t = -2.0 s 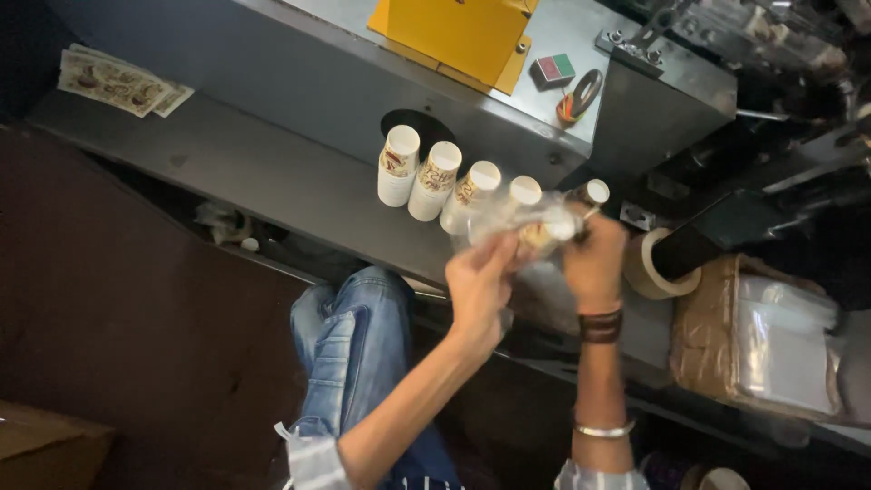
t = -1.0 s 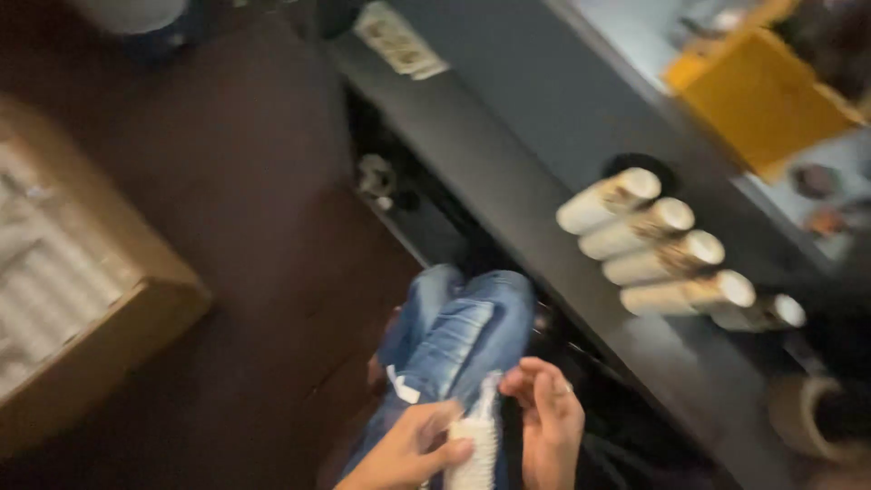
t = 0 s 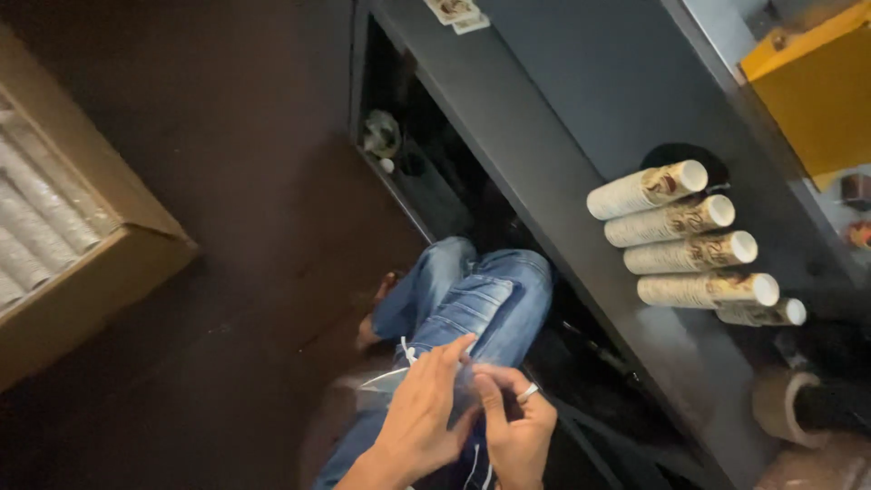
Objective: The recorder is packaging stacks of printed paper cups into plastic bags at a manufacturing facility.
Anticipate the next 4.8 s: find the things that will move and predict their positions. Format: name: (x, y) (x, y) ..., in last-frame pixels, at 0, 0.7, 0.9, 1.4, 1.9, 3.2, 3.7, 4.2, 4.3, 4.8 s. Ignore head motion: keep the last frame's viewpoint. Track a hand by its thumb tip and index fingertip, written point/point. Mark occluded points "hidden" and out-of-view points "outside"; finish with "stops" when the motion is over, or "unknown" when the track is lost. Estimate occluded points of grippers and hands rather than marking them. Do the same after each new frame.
stack of printed paper cups: (706, 290) (706, 290) (706, 290) (706, 290) (706, 290) (503, 441) hidden hidden hidden hidden
clear plastic bag: (415, 387) (454, 419) (455, 422) (448, 448) (555, 454) (496, 420) hidden hidden hidden hidden
left hand: (470, 403)/(466, 334) (458, 375)/(477, 373) (472, 386)/(482, 379) (459, 410)/(452, 419) (579, 426)/(560, 436) (469, 420)/(466, 420) unknown
right hand: (479, 379)/(476, 373) (496, 374)/(484, 370) (491, 372)/(480, 363) (484, 420)/(477, 439) (622, 437)/(614, 435) (576, 374)/(543, 367) (484, 400)/(487, 371) outside/(771, 488) outside outside

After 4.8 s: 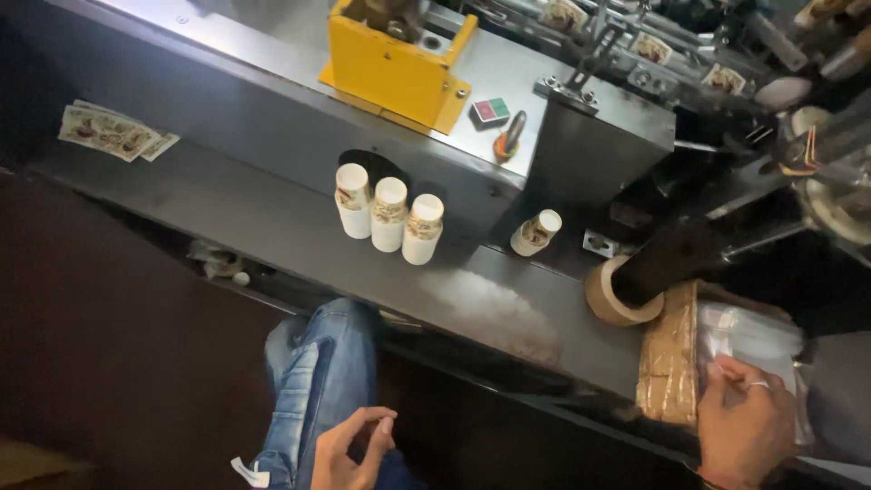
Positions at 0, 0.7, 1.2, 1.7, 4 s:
clear plastic bag: hidden hidden (733, 350) (590, 415) outside
left hand: (386, 422)/(390, 416) (407, 420)/(409, 415) (392, 433)/(397, 429) (385, 447)/(389, 435) outside/(333, 489)
right hand: (706, 373)/(721, 373) (699, 369)/(707, 374) (727, 368)/(727, 363) (606, 413)/(591, 411) (386, 454)/(380, 441)

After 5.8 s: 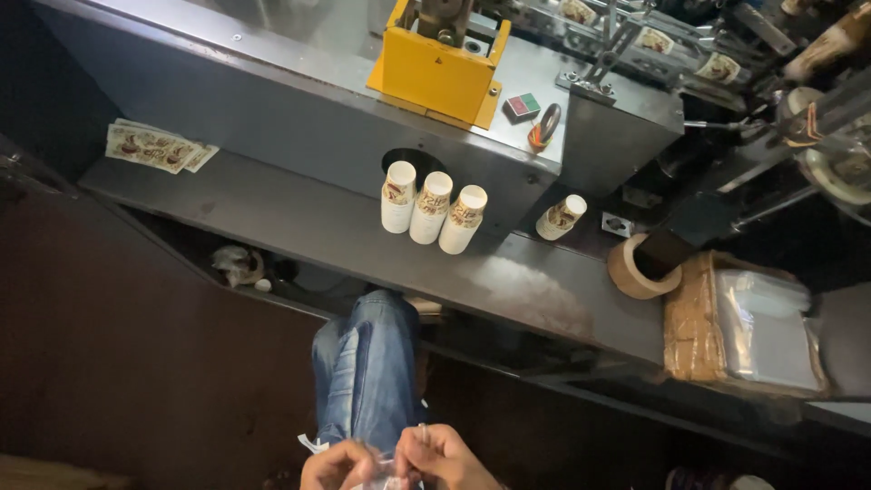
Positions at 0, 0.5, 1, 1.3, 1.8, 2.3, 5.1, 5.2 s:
stack of printed paper cups: (463, 219) (463, 219) (463, 229) (461, 335) (408, 461) (375, 454) hidden hidden
clear plastic bag: (385, 475) (428, 459) (442, 214) (457, 342) (409, 443) (372, 447) hidden hidden
left hand: (370, 461)/(370, 472) (422, 441)/(419, 450) (440, 229)/(446, 226) (440, 323)/(445, 321) (393, 437)/(399, 425) (361, 442)/(368, 447) (388, 384)/(407, 369) (383, 386)/(403, 368)
right hand: (408, 437)/(408, 470) (448, 445)/(446, 438) (482, 208)/(480, 201) (467, 301)/(467, 294) (410, 427)/(408, 435) (372, 441)/(372, 415) unknown

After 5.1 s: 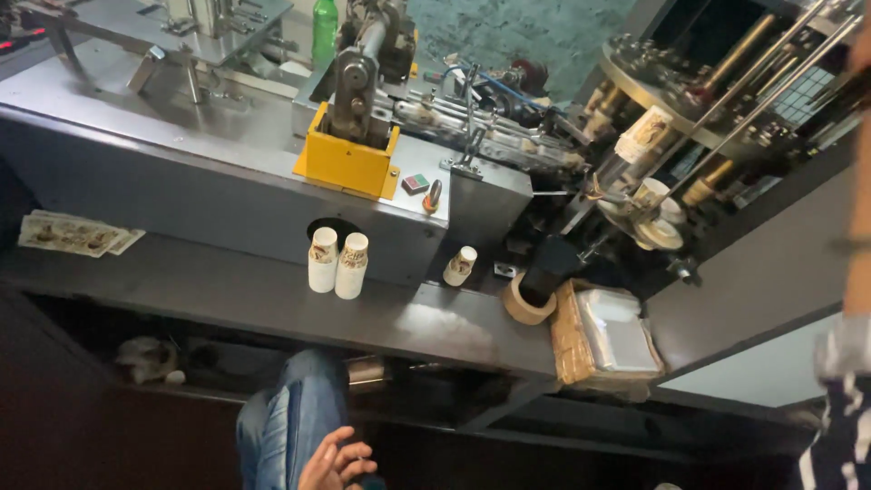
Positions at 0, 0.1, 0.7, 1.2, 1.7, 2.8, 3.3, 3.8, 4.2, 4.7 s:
tall stack of printed paper cups: hidden (735, 55) (351, 429) (394, 389) (390, 384) (376, 379) (414, 324) (393, 278) stops
left hand: (331, 449)/(349, 431) (327, 448)/(345, 429) (264, 421)/(279, 397) (341, 427)/(373, 431) (333, 418)/(373, 416) (386, 447)/(369, 406) (372, 443)/(353, 410) (371, 438)/(352, 408) stops

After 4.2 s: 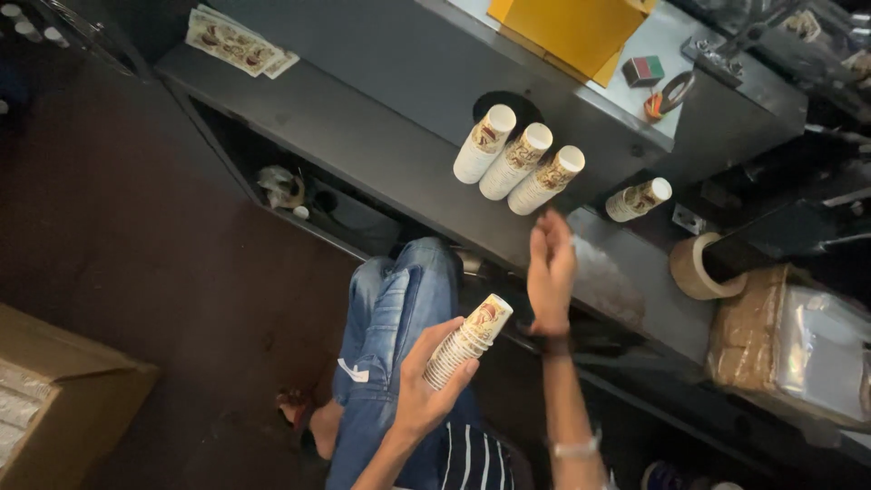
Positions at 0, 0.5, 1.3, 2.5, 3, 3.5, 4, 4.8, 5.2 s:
short stack of printed paper cups: (637, 200) (637, 200) (637, 200) (572, 254) (473, 342) (475, 343) (462, 348) (474, 344) (477, 349)
stack of printed paper cups: (467, 342) (466, 346) (481, 369) (615, 227) (522, 309) (529, 309) (514, 322) (595, 257) (580, 206)
left hand: (472, 363)/(460, 323) (473, 364)/(461, 323) (435, 341)/(464, 334) (452, 343)/(478, 333) (459, 352)/(466, 328) (477, 369)/(454, 319) (463, 363)/(465, 322) (461, 346)/(476, 332) (461, 348)/(476, 336)
right hand: (534, 234)/(547, 217) (590, 213)/(635, 178) (475, 382)/(496, 340) (560, 264)/(584, 255) (492, 338)/(508, 289) (475, 359)/(490, 312) (490, 340)/(511, 303) (544, 280)/(566, 258) (544, 227)/(572, 215)

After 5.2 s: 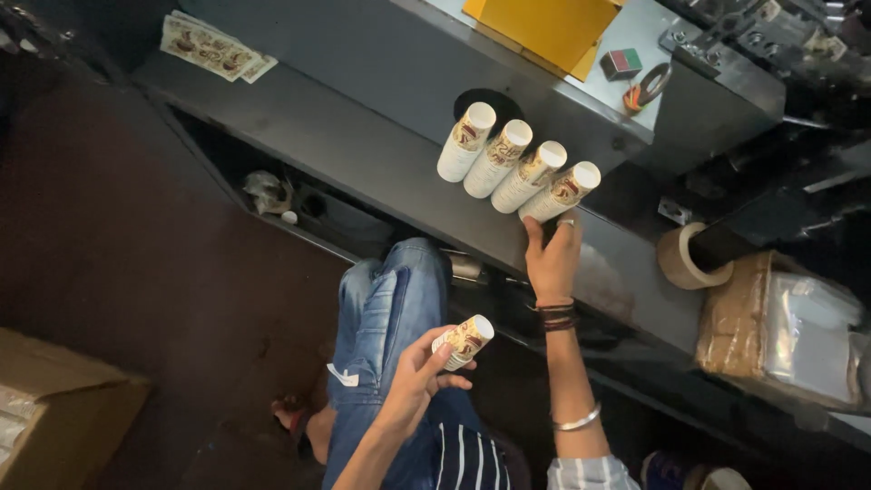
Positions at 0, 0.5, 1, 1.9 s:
short stack of printed paper cups: (463, 343) (466, 342) (589, 212) (602, 205)
right hand: (526, 218)/(553, 204) (494, 321)/(504, 288) (553, 239)/(612, 223) (777, 354)/(793, 348)

